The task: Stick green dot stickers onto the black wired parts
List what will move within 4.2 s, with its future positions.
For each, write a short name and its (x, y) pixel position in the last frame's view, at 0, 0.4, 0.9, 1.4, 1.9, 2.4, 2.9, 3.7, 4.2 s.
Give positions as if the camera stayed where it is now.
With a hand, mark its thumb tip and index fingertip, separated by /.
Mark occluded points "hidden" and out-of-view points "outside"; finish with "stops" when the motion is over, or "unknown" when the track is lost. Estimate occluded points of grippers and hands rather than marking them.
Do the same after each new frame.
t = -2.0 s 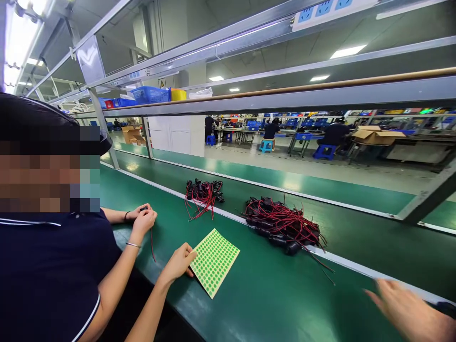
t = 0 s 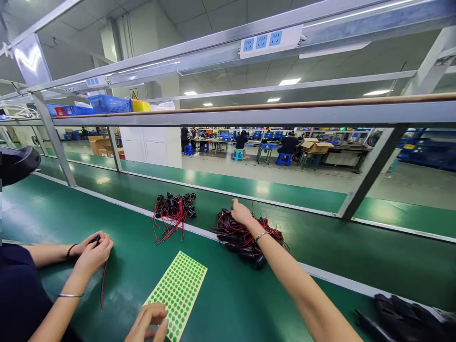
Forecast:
black wired part: hidden hidden (233, 212) (197, 292) (186, 341) outside outside outside outside
green dot sticker: hidden hidden hidden hidden (217, 329) outside (237, 335) outside hidden
left hand: (133, 261)/(132, 269) (113, 226)/(112, 237) (151, 239)/(157, 238) (200, 294)/(207, 290) (215, 335)/outside outside outside outside outside
right hand: (227, 209)/(229, 204) (231, 204)/(231, 198) (236, 185)/(235, 181) outside/(245, 302) outside/(215, 336) outside (240, 329)/outside outside outside

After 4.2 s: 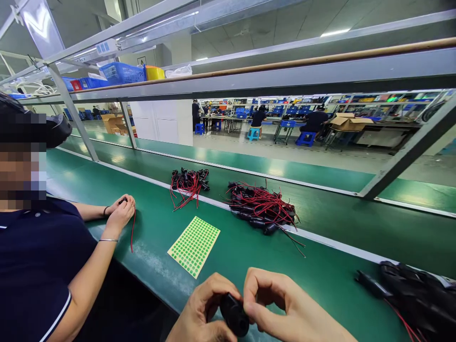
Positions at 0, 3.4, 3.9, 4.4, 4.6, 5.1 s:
sheet of green dot stickers: (194, 246) (194, 246) (194, 246) (201, 248) (207, 252) (205, 265)
black wired part: (234, 314) (234, 306) (269, 298) (298, 292) (308, 289) (308, 289)
left hand: outside/(241, 302) (226, 320)/(240, 292) (192, 260)/(191, 255) (188, 254)/(182, 247) (200, 257)/(192, 244) (199, 268)/(191, 238)

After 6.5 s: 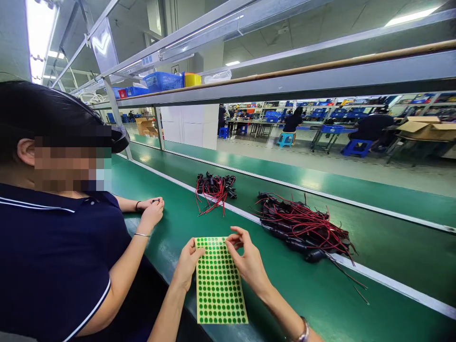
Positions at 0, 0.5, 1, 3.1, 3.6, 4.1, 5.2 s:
sheet of green dot stickers: (219, 278) (216, 286) (216, 285) (209, 258) stops
black wired part: hidden hidden hidden (262, 259) (269, 286) (274, 298) (290, 301)
green dot sticker: hidden hidden hidden hidden (316, 301) (304, 301) (348, 294)
green dot sticker: hidden hidden hidden hidden (306, 252) (305, 260) (351, 248)
left hand: (211, 248)/(205, 247) (209, 251)/(199, 252) (210, 249)/(201, 249) (267, 250)/(270, 254) (303, 304)/(290, 292) (294, 298)/(288, 297) (304, 318)/(291, 287)
right hand: (229, 240)/(231, 229) (218, 243)/(219, 234) (219, 243)/(218, 231) unknown

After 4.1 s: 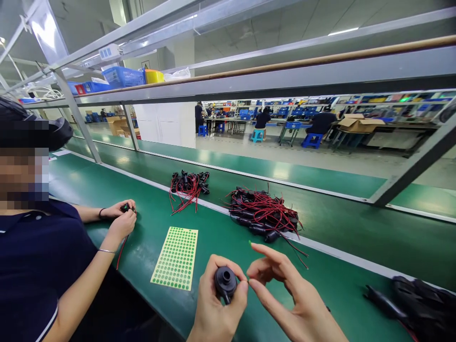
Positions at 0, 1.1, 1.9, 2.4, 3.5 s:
black wired part: (225, 282) (235, 282) (238, 294) (232, 296) (224, 296)
green dot sticker: (247, 279) (279, 266) (253, 307) hidden hidden
green dot sticker: (250, 243) (282, 227) (246, 251) (242, 253) (236, 263)
left hand: (241, 279)/(237, 279) (245, 294)/(240, 269) (245, 299)/(235, 280) (235, 301)/(228, 283) (230, 299)/(219, 284)
right hand: (256, 276)/(252, 248) (284, 256)/(282, 232) (254, 297)/(247, 259) (247, 296)/(241, 261) (240, 299)/(235, 269)

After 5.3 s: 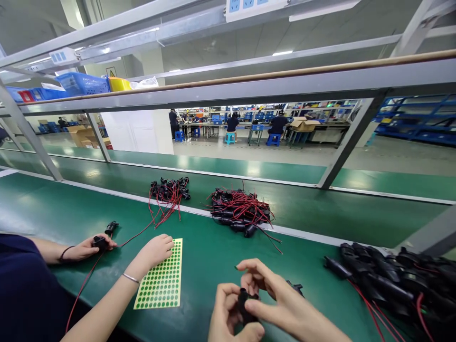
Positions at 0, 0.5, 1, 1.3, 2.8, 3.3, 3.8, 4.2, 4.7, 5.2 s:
black wired part: (247, 306) (308, 291) stops
black wired part: hidden hidden (212, 191) (206, 217) (222, 291) (226, 295) (230, 299) (234, 302) (237, 305) (239, 309)
green dot sticker: (236, 267) hidden hidden hidden (246, 274) (242, 274) (243, 282) (250, 304) (249, 307) (248, 309)
right hand: (249, 302)/(238, 273) (250, 226)/(245, 217) (208, 179)/(208, 178) (221, 202)/(220, 191) (241, 265)/(250, 282) (243, 277)/(245, 280) (251, 284)/(249, 289) (243, 297)/(259, 309) (246, 303)/(258, 310) (252, 307)/(260, 319)

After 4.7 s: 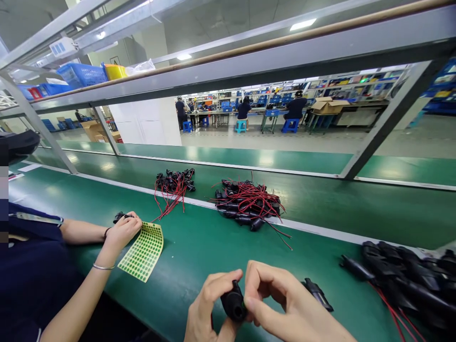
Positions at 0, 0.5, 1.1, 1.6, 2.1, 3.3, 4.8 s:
sheet of green dot stickers: (142, 251) (142, 251) (142, 251) (142, 251) (142, 251) (142, 251) (100, 269)
black wired part: (234, 303) (235, 307) (230, 301) (229, 309) (223, 299) hidden hidden
left hand: (240, 312)/(236, 285) (241, 321)/(238, 290) (238, 317)/(234, 287) (238, 341)/(236, 299) (219, 322)/(228, 295) (182, 277)/(186, 271) (165, 272)/(167, 271)
right hand: (243, 302)/(255, 311) (250, 306)/(257, 320) (240, 298)/(241, 293) (243, 313)/(233, 315) (236, 315)/(220, 298) (237, 248)/(241, 249) (174, 267)/(176, 273)

